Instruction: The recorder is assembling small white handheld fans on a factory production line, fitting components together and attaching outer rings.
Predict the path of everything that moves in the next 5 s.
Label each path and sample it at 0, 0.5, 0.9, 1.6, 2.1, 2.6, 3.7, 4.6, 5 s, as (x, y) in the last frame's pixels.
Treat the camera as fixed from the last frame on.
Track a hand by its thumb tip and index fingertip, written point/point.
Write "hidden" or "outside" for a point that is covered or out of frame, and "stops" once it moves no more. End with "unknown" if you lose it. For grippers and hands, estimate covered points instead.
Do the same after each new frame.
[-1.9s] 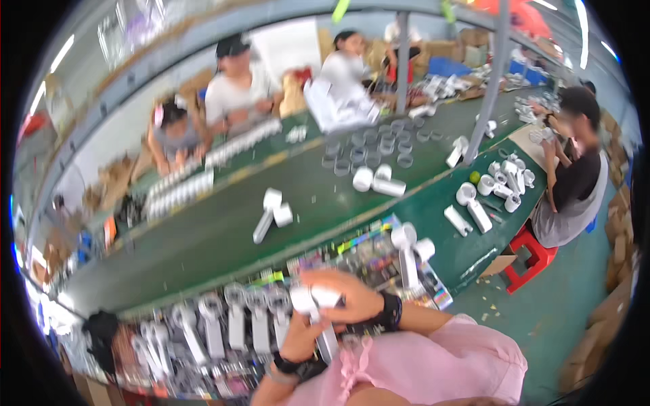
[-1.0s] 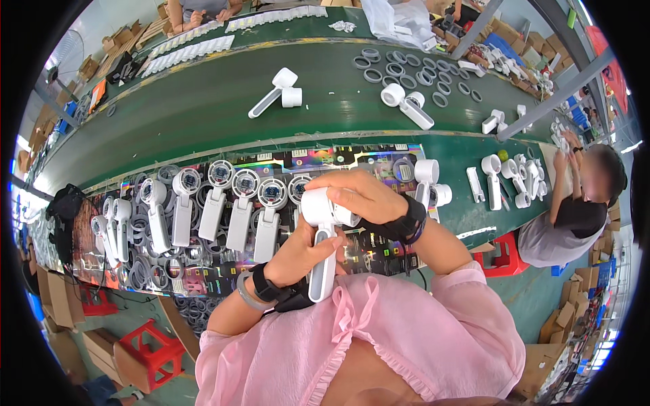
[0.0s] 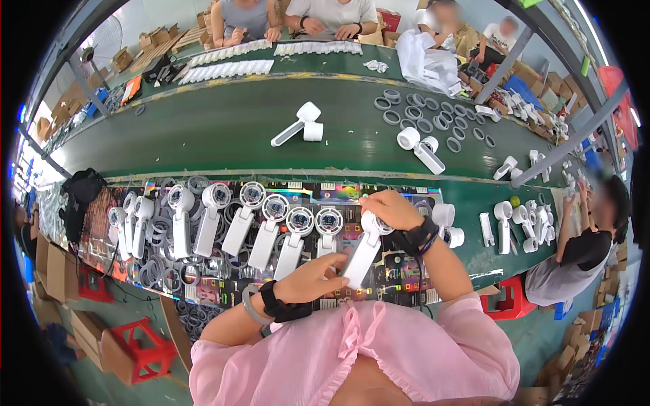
white handheld fan: (367, 247) (353, 241) (355, 247) stops
bunch of gray plastic rings: (399, 109) (399, 109) (399, 109) (399, 109) (392, 101) (378, 104) (387, 111) (369, 131) (382, 172)
left hand: (346, 280)/(347, 258) (319, 281)/(325, 263) (311, 279)/(320, 265) (241, 244)/(247, 232) (282, 85)/(282, 88) (358, 110)/(369, 93) (370, 125)/(370, 117) (362, 126)/(369, 105) (398, 158)/(398, 165)
right hand: (363, 199)/(369, 214) (341, 194)/(356, 201) (300, 143)/(309, 127) (410, 129)/(410, 122) (410, 107)/(415, 106) (388, 115)/(385, 110) (406, 115)/(408, 111) (375, 143)/(374, 142) (391, 179)/(385, 168)

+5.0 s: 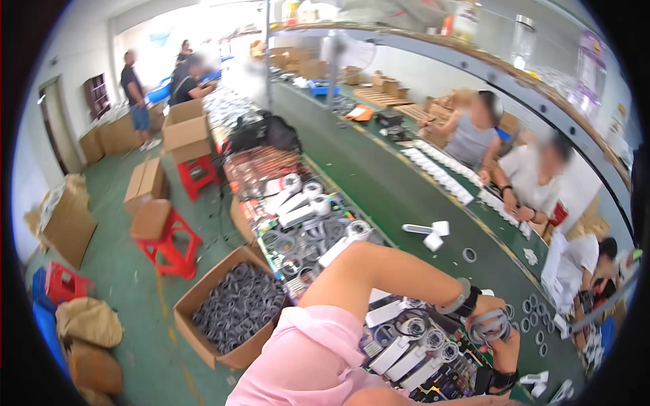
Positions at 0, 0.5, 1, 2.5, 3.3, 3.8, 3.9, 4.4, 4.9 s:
white handheld fan: (430, 232) (430, 232) (430, 232) (430, 232) (430, 232) (430, 232) (430, 232) (430, 232) (386, 198)
white handheld fan: (493, 325) (493, 325) (493, 325) (493, 325) (493, 325) (493, 325) (493, 325) (493, 325) (440, 274)
bunch of gray plastic rings: (490, 326) (478, 318) (463, 315) (315, 223) (306, 224) (306, 224) (306, 224) hidden hidden
left hand: (499, 326)/(495, 331) (483, 326)/(482, 326) (473, 316)/(478, 317) (312, 229)/(313, 205) (288, 231)/(298, 207) (287, 234)/(293, 212) (286, 233)/(291, 212) (377, 235)/(385, 215) (392, 192)/(388, 192)
right hand: (490, 334)/(490, 326) (489, 326)/(486, 317) (474, 329)/(476, 313) (445, 351)/(443, 345) (435, 349)/(432, 345) (436, 349)/(432, 345) (436, 350)/(432, 346) (451, 347)/(447, 343) (450, 296)/(457, 283)

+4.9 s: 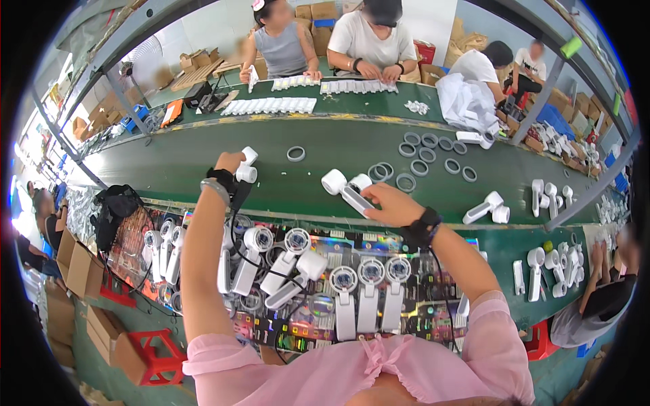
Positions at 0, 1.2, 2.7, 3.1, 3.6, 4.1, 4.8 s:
white handheld fan: (245, 165) (260, 166) (393, 300) (382, 314) (384, 315) (376, 311) (376, 311)
white handheld fan: (348, 192) (422, 261) stops
bunch of gray plastic rings: (296, 153) (296, 153) (296, 153) (296, 153) (296, 153) (296, 153) (266, 150)
left hand: (243, 158)/(242, 159) (265, 163)/(259, 167) (385, 310)/(385, 283) (378, 312)/(380, 289) (378, 312)/(380, 293) (368, 259)/(372, 250) (273, 163)/(266, 154)
right hand: (366, 216)/(365, 197) (412, 265)/(421, 245) (428, 279)/(431, 267) (428, 280)/(430, 268) (427, 283)/(430, 268) (462, 286)/(465, 261) (454, 175)/(461, 165)

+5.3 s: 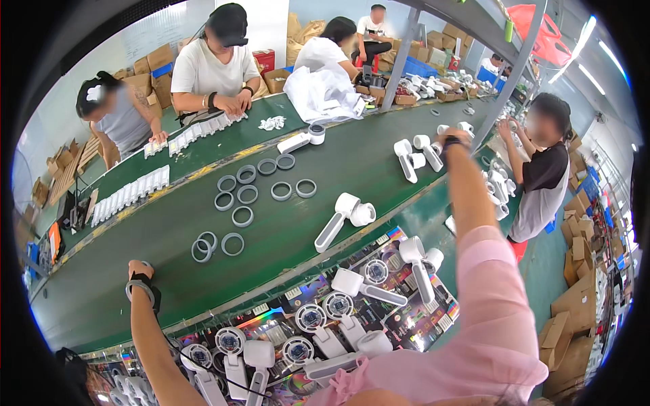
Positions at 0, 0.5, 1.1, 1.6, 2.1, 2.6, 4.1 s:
bunch of gray plastic rings: (143, 268) (225, 222) (211, 243) (235, 185) (234, 190) (254, 210) (191, 242)
bunch of gray plastic rings: (269, 175) (269, 175) (269, 175) (262, 171) (282, 156) (283, 156) (266, 190)
left hand: (168, 249)/(160, 245) (246, 222)/(233, 223) (219, 247)/(211, 244) (238, 194)/(242, 184) (234, 191)/(229, 187) (255, 208)/(251, 203) (185, 238)/(178, 231)
right hand: (473, 137)/(479, 136) (504, 158)/(508, 162) (307, 168)/(309, 164) (267, 181)/(265, 177) (280, 162)/(282, 157) (282, 164)/(282, 159) (272, 216)/(274, 210)

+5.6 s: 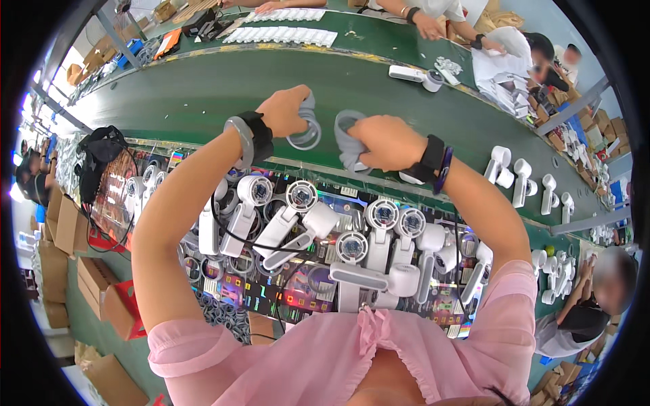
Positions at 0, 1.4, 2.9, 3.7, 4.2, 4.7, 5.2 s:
white handheld fan: (411, 177) (411, 177) (350, 145) (395, 167) (389, 285) (403, 282) (400, 294)
bunch of gray plastic rings: (304, 124) (300, 298) (326, 276) stops
bunch of gray plastic rings: (351, 141) (315, 251) (330, 249) stops
left hand: (300, 120)/(301, 97) (301, 294)/(302, 267) (305, 310)/(318, 268) (316, 296)/(323, 256) (394, 309)/(387, 248) (407, 300)/(408, 252) (408, 305)/(408, 265)
right hand: (368, 153)/(361, 142) (330, 283)/(325, 256) (371, 172)/(387, 152) (420, 160)/(425, 137) (421, 312)/(430, 258) (417, 306)/(452, 246) (440, 264)/(404, 257)

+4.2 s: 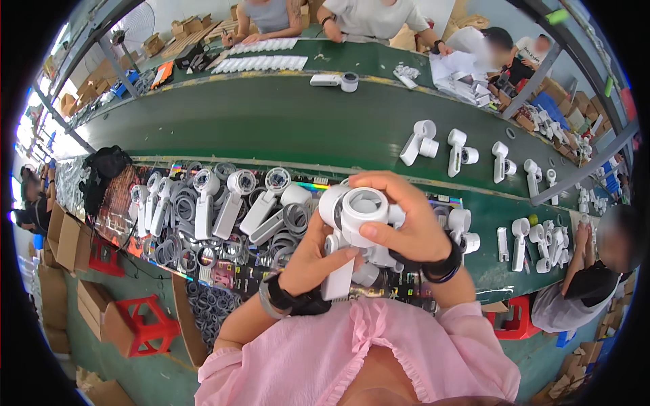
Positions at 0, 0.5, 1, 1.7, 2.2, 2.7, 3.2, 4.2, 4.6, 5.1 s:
white handheld fan: (345, 231) (370, 234) (372, 247) (369, 255) (376, 265) (373, 256) (369, 178) (293, 133) (253, 188) (258, 185)
white handheld fan: (419, 142) (419, 142) (419, 142) (419, 142) (419, 142) (419, 142) (419, 142) (410, 132) (424, 153) (392, 186)
left hand: (353, 252)/(341, 202) (369, 251)/(361, 207) (374, 259)/(368, 223) (371, 261)/(369, 232) (378, 271)/(377, 242) (376, 260)/(378, 238) (345, 180)/(347, 189) (274, 136)/(284, 147) (241, 201)/(248, 204) (266, 218)/(257, 201)
right hand: (363, 230)/(361, 185) (372, 245)/(389, 185) (383, 203)/(356, 208) (373, 200)/(366, 206) (376, 224)/(371, 226) (378, 242)/(371, 218) (396, 164)/(394, 153) (407, 143)/(407, 142) (435, 165)/(424, 153) (421, 207)/(403, 192)

